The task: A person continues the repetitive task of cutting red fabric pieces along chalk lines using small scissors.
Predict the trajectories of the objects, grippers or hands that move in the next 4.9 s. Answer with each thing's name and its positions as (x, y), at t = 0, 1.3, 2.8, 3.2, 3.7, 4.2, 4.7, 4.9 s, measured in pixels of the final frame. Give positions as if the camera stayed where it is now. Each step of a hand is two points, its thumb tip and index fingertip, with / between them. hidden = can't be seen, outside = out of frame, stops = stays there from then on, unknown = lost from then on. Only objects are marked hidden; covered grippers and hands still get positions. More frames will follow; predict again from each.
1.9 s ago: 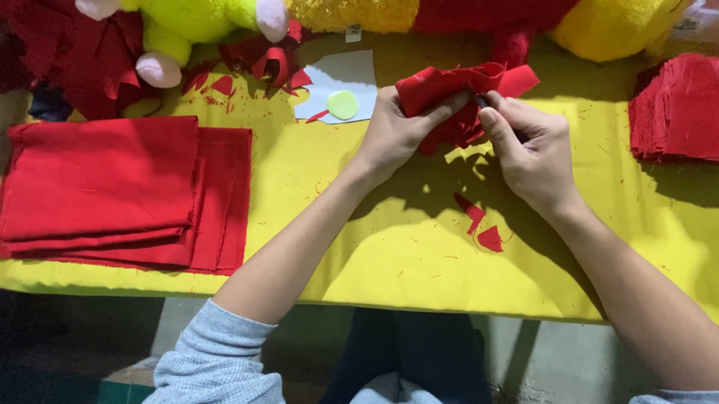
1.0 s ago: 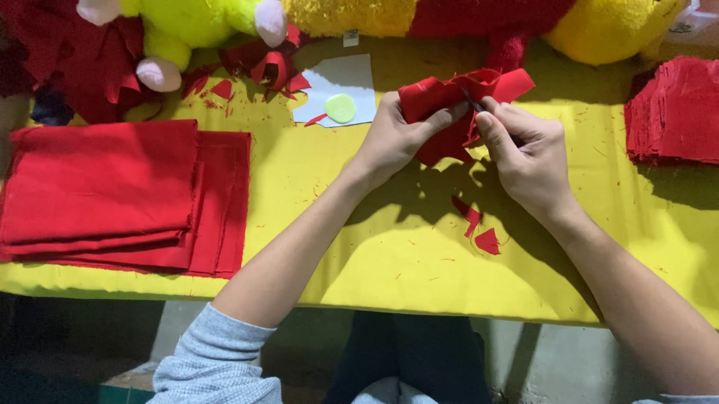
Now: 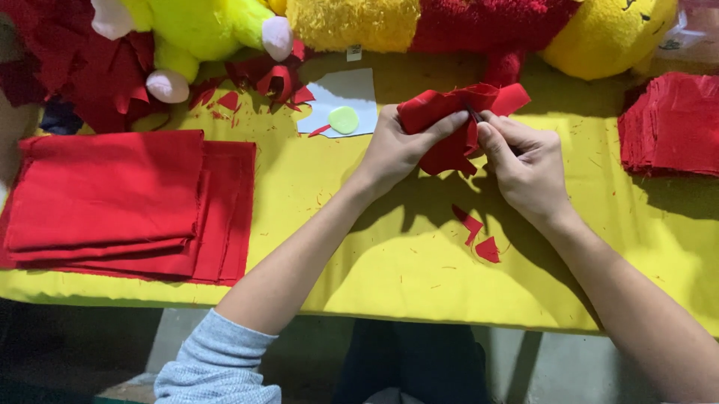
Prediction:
left hand: (468, 124)/(464, 119) (446, 109)/(441, 96) (449, 116)/(426, 79) stops
right hand: (480, 127)/(472, 116) (484, 122)/(481, 156) (478, 134)/(470, 132) (477, 137)/(473, 124) (476, 135)/(466, 132) (477, 133)/(469, 122) (474, 133)/(465, 130) (474, 132)/(464, 126)

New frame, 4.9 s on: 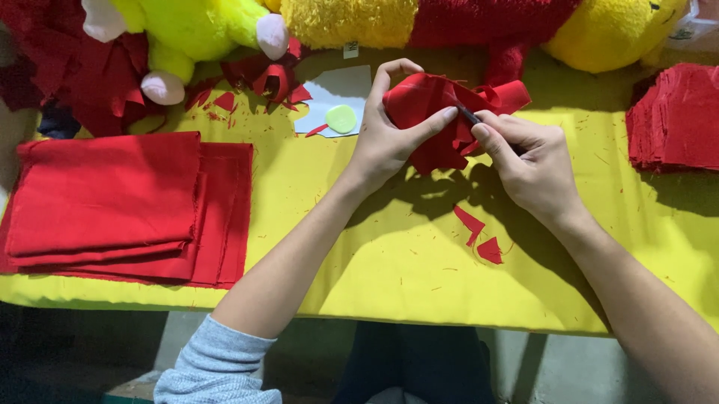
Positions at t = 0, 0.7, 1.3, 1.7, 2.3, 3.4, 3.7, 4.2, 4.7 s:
right hand: (477, 129)/(467, 122) (476, 129)/(467, 115) (476, 125)/(470, 138) (477, 125)/(467, 121) (481, 121)/(467, 123) (476, 125)/(470, 113) (477, 123)/(469, 119) (478, 123)/(470, 130) (481, 123)/(472, 126)

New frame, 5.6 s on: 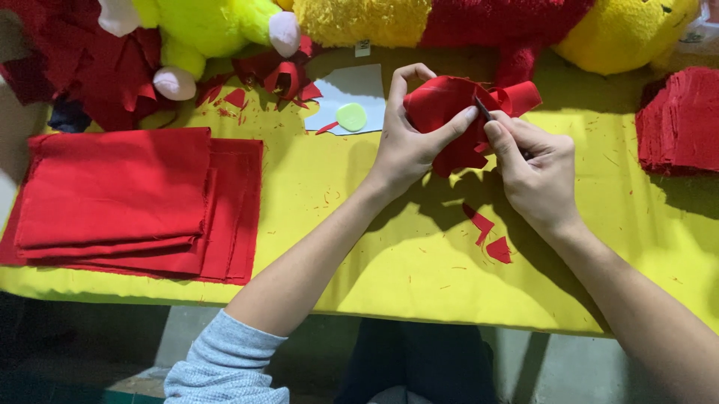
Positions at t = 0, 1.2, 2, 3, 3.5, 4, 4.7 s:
small black scissors: (484, 111) (490, 128) (483, 125) stops
left hand: (472, 115)/(434, 81) (465, 119)/(431, 68) (466, 122)/(436, 71) (466, 127)/(435, 76) (468, 131)/(435, 79) (467, 129)/(435, 79) (463, 127)/(431, 75)
right hand: (491, 125)/(480, 122) (498, 123)/(518, 168) (492, 129)/(493, 165) (489, 131)/(470, 137) (489, 134)/(472, 128) (492, 133)/(474, 124) (489, 133)/(473, 136)

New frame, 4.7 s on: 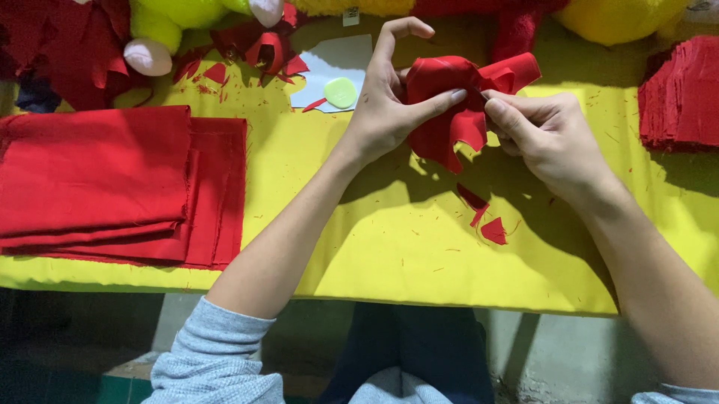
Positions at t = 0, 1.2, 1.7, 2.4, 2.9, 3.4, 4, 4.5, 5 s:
left hand: (465, 96)/(431, 38) (465, 103)/(434, 41) (457, 86)/(425, 31) (463, 89)/(428, 39) (460, 87)/(427, 37) (464, 90)/(432, 38) (459, 81)/(434, 40) (463, 78)/(462, 73) (461, 85)/(448, 64)
right hand: (491, 105)/(473, 108) (490, 106)/(470, 104) (491, 101)/(482, 126) (489, 100)/(495, 139) (488, 99)/(520, 141) (489, 101)/(500, 135) (492, 94)/(514, 139) (497, 90)/(488, 126) (493, 91)/(510, 134)

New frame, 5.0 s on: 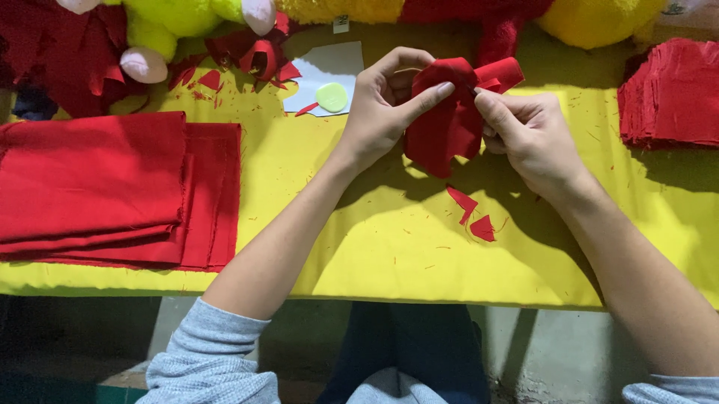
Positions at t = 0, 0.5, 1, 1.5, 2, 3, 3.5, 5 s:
partly cut red fabric piece: (449, 110) (452, 112) (452, 111) (453, 114) (453, 116) (453, 108) (476, 92) (434, 114)
small black scissors: (473, 92) (474, 91) (473, 90) (473, 93) (473, 95) (489, 90) (530, 73) (470, 102)
left hand: (448, 90)/(436, 70) (453, 92)/(450, 62) (456, 88)/(451, 59) (463, 93)/(456, 56) (460, 99)/(457, 67) (445, 82)/(449, 48) (438, 70)/(443, 76) (444, 89)/(444, 66)
right hand: (480, 96)/(498, 137) (479, 95)/(464, 129) (477, 98)/(466, 127) (468, 97)/(455, 101) (466, 99)/(453, 111) (476, 99)/(469, 83) (509, 78)/(516, 93) (479, 91)/(477, 131)

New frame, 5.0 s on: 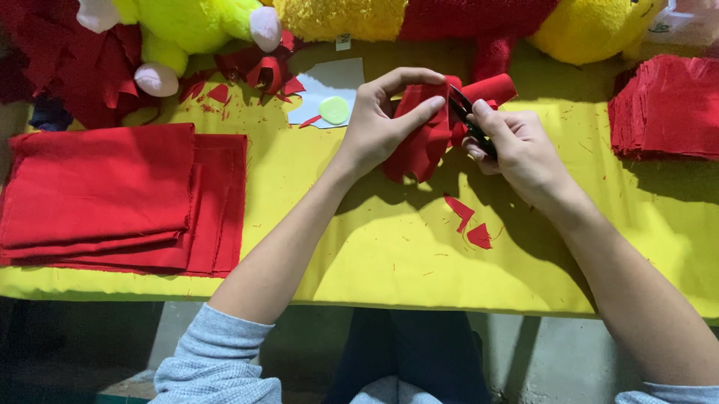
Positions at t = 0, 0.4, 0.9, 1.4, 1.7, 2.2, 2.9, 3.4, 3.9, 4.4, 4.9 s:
partly cut red fabric piece: (433, 126) (424, 135) (419, 136) (441, 125) (449, 128) (451, 131) (448, 133) (447, 132) (431, 117) (425, 131) (423, 131)
small black scissors: (467, 113) (466, 126) (462, 132) (469, 108) (472, 105) (468, 100) (463, 101) (463, 100) (476, 100) (463, 125) (461, 117)
left hand: (442, 102)/(442, 80) (442, 128)/(449, 109) (440, 139)/(450, 118) (451, 100)/(453, 73) (454, 103)/(439, 51) (459, 106)/(454, 63) (457, 108)/(454, 61) (456, 108)/(453, 59) (428, 86)/(414, 69) (437, 99)/(443, 92) (425, 94)/(437, 92)
right hand: (476, 103)/(475, 141) (468, 121)/(493, 160) (466, 129)/(494, 163) (480, 106)/(489, 145) (482, 104)/(484, 148) (476, 109)/(475, 147) (471, 109)/(464, 148) (472, 111)/(454, 130) (481, 104)/(459, 104) (471, 125)/(455, 135) (471, 120)/(457, 122)

